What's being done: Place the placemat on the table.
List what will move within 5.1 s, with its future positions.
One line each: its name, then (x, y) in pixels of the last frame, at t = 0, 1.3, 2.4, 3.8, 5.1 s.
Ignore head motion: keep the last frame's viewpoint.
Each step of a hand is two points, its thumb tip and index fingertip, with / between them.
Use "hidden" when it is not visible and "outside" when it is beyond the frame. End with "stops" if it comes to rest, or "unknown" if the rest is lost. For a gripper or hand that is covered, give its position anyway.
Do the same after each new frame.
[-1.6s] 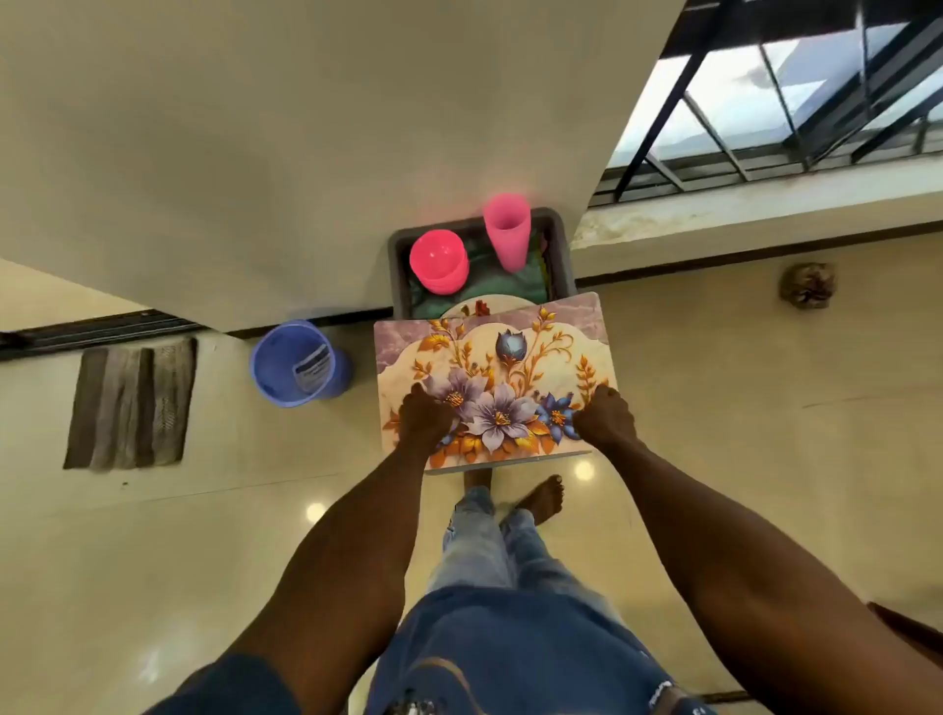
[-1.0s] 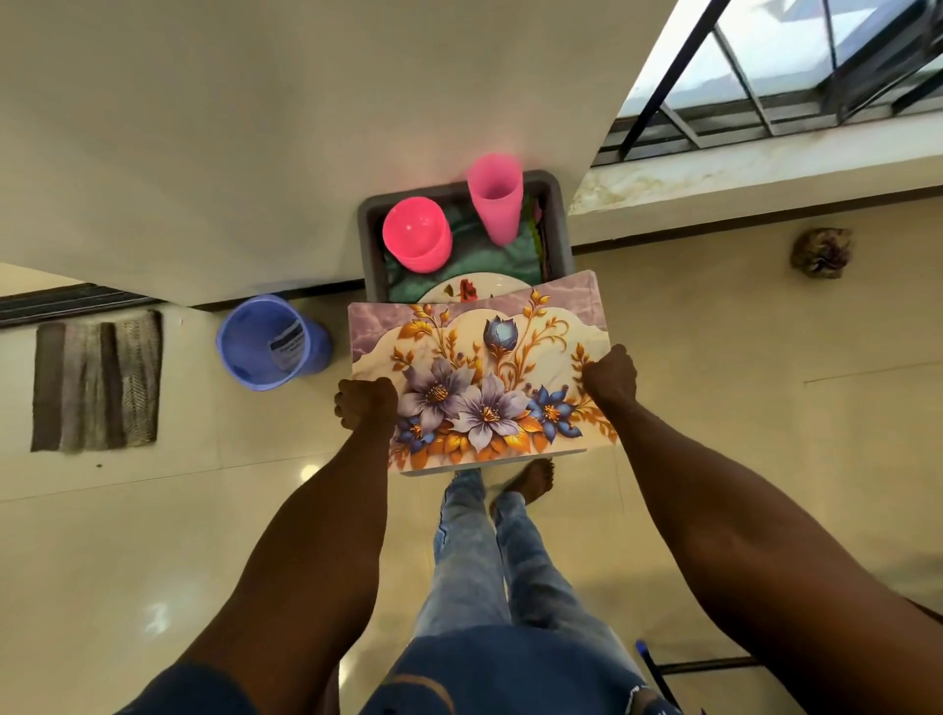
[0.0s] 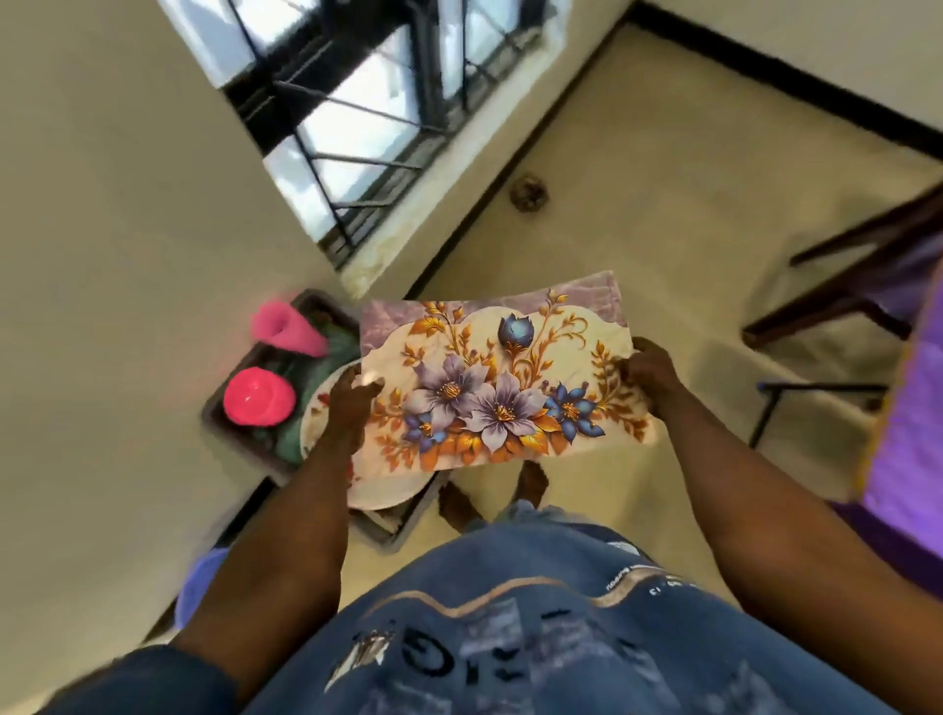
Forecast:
floral placemat: (498, 380) outside outside outside outside
left hand: (383, 387)/(371, 378) outside outside outside outside
right hand: (624, 373)/(613, 350) outside outside outside outside

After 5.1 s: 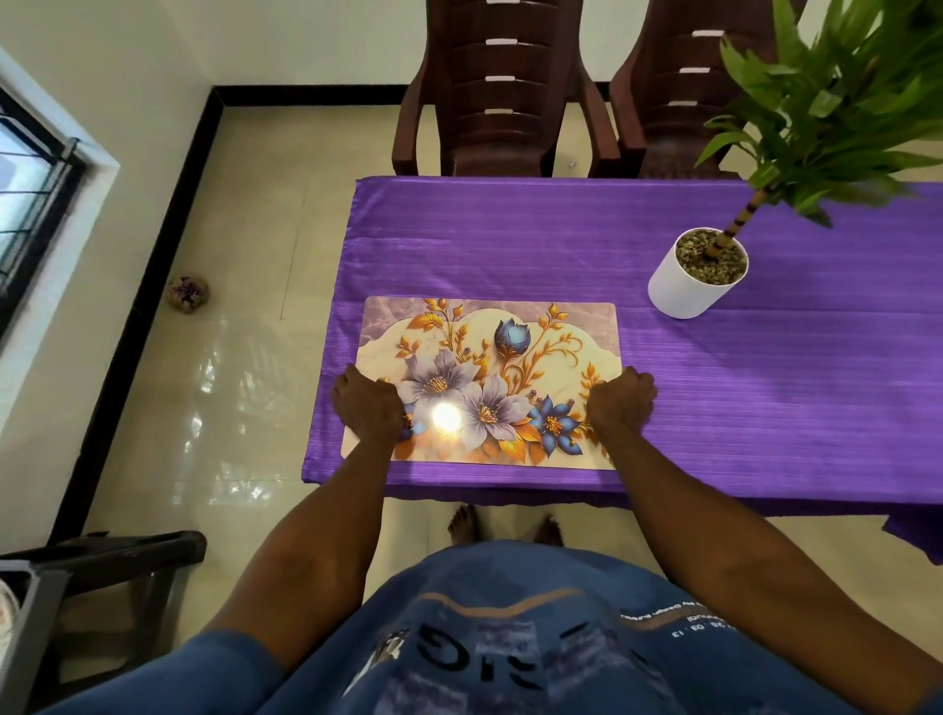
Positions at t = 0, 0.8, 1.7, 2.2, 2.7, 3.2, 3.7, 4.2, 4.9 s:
floral placemat: (486, 380) (489, 378) (649, 411) (779, 416) (806, 392) (807, 393) (803, 389) (812, 387) (783, 387)
left hand: (377, 381)/(348, 370) (390, 390)/(366, 380) (549, 369)/(526, 354) (730, 389)/(705, 379) (775, 359)/(747, 355) (792, 401)/(765, 381) (820, 416)/(778, 392) (831, 415)/(789, 388) (800, 416)/(759, 390)
right hand: (607, 384)/(624, 379) (597, 368)/(621, 366) (818, 437)/(822, 425) outside outside outside outside outside (935, 421)/(937, 391)

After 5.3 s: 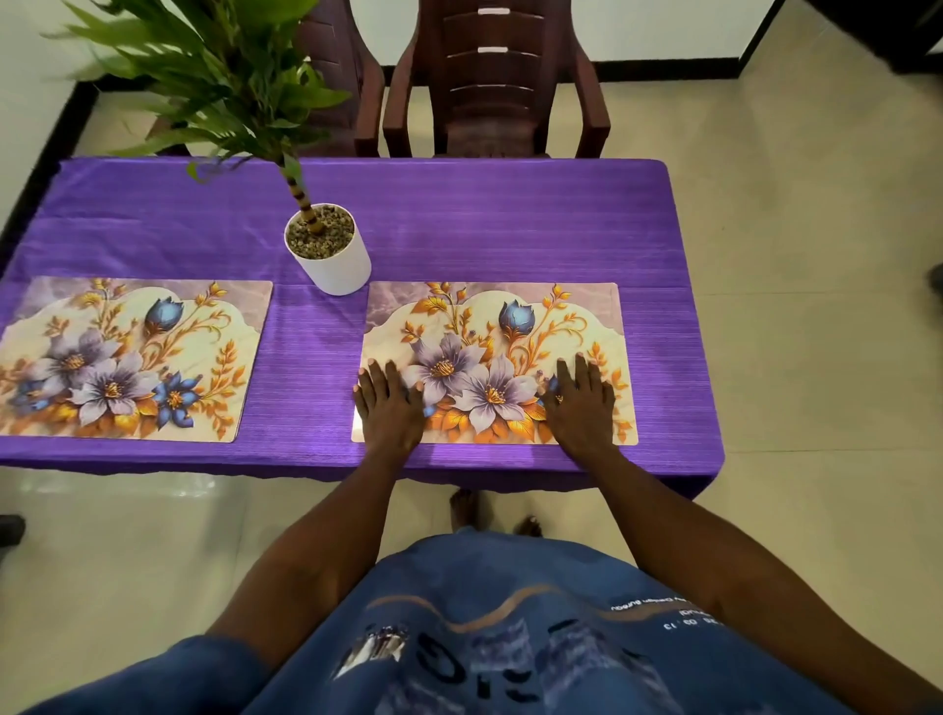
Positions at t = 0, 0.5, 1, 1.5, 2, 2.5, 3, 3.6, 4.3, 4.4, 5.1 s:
floral placemat: (130, 358) (130, 358) (130, 358) (130, 358) (130, 358) (130, 358) (130, 358) (130, 358) (130, 358) (130, 358) (162, 357)
left hand: (414, 387)/(385, 361) (415, 386)/(386, 361) (415, 386)/(386, 360) (414, 387)/(384, 360) (362, 462)/(357, 462) (166, 565)/(174, 568) outside/(9, 549) outside outside outside (5, 382)/(1, 388)
right hand: (548, 387)/(565, 361) (551, 389)/(565, 362) (552, 387)/(566, 361) (551, 386)/(569, 359) (437, 443)/(434, 436) (198, 521)/(197, 517) (54, 479)/(59, 471) (39, 398)/(52, 381) (65, 411)/(86, 376) stops

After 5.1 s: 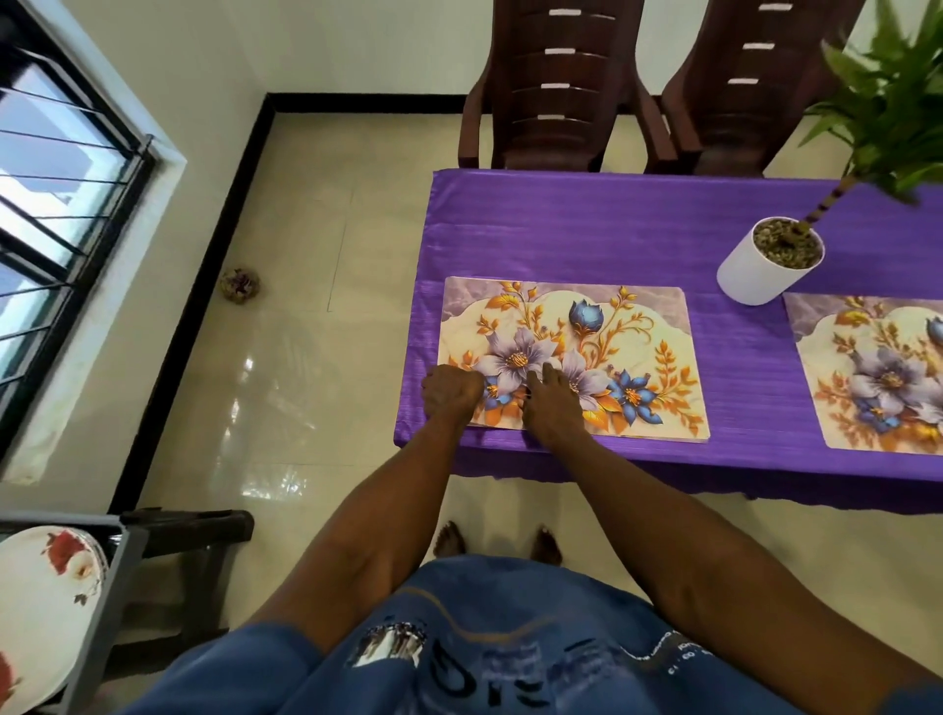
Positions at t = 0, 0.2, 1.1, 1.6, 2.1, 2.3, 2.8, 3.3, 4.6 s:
floral placemat: (569, 358) (570, 357) (569, 355) (525, 343) (407, 319) (342, 295) (306, 240) (346, 146) (520, 160)
left hand: (484, 375)/(453, 381) (476, 372)/(445, 381) (477, 361)/(466, 357) (428, 392)/(433, 380) (303, 375)/(308, 362) (243, 333)/(245, 328) (185, 235)/(195, 234) (243, 109)/(250, 96) (524, 61)/(545, 54)
right hand: (525, 407)/(531, 371) (524, 406)/(531, 371) (527, 398)/(531, 379) (584, 339)/(611, 322) (517, 292)/(535, 280) (437, 272)/(447, 252) (381, 230)/(391, 219) (412, 147)/(423, 146) (475, 197)/(485, 212)

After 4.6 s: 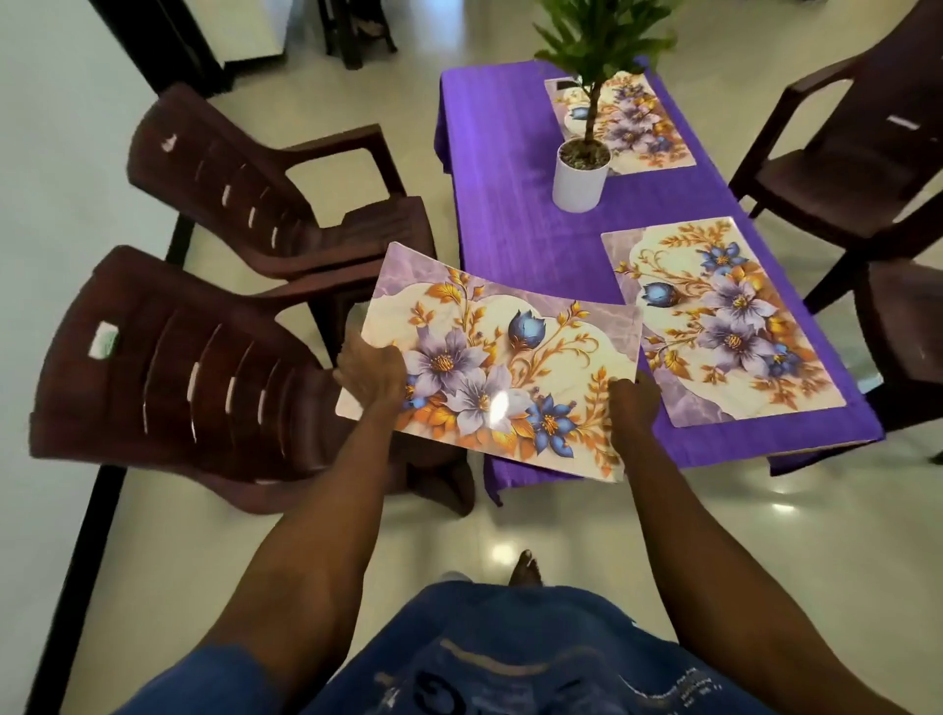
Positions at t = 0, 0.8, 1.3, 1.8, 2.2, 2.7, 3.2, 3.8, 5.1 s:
floral placemat: (494, 366) (535, 341) (542, 350) (549, 349) (551, 355) (554, 351) (547, 343) (546, 341) (535, 335)
left hand: (377, 353)/(360, 331) (461, 276)/(459, 258) (491, 260)/(490, 241) (503, 255)/(499, 243) (503, 265)/(497, 254) (510, 265)/(503, 253) (518, 261)/(508, 256) (518, 254)/(516, 251) (484, 264)/(458, 251)
right hand: (615, 384)/(615, 377) (630, 409)/(627, 409) (607, 422)/(610, 422) (611, 429)/(613, 428) (613, 425)/(617, 431) (611, 424)/(617, 430) (586, 415)/(602, 444) (592, 432)/(606, 447) (560, 403)/(594, 403)

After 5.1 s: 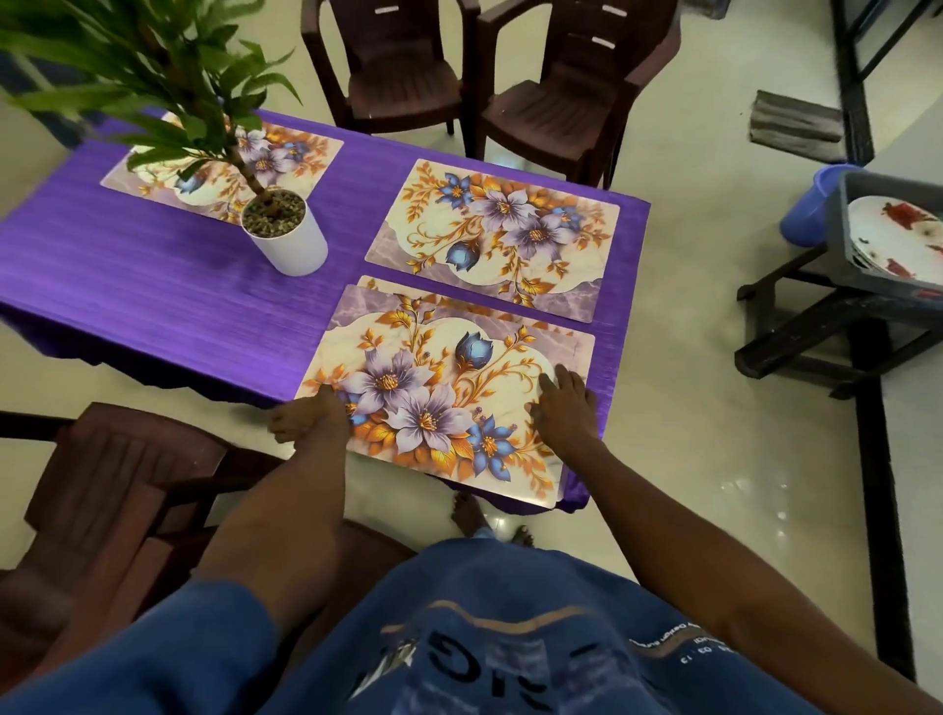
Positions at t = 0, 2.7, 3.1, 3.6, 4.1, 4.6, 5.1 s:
floral placemat: (446, 386) (133, 274) (125, 275) (112, 274) (126, 272) stops
left hand: (323, 392)/(281, 411) outside/(7, 260) (28, 237)/(19, 259) (26, 244)/(14, 257) (40, 272)/(37, 250) (46, 269)/(41, 244) (44, 265)/(41, 242)
right hand: (533, 403)/(545, 373) (229, 270)/(252, 271) (221, 286)/(244, 277) (183, 299)/(203, 276) (168, 314)/(199, 285) stops

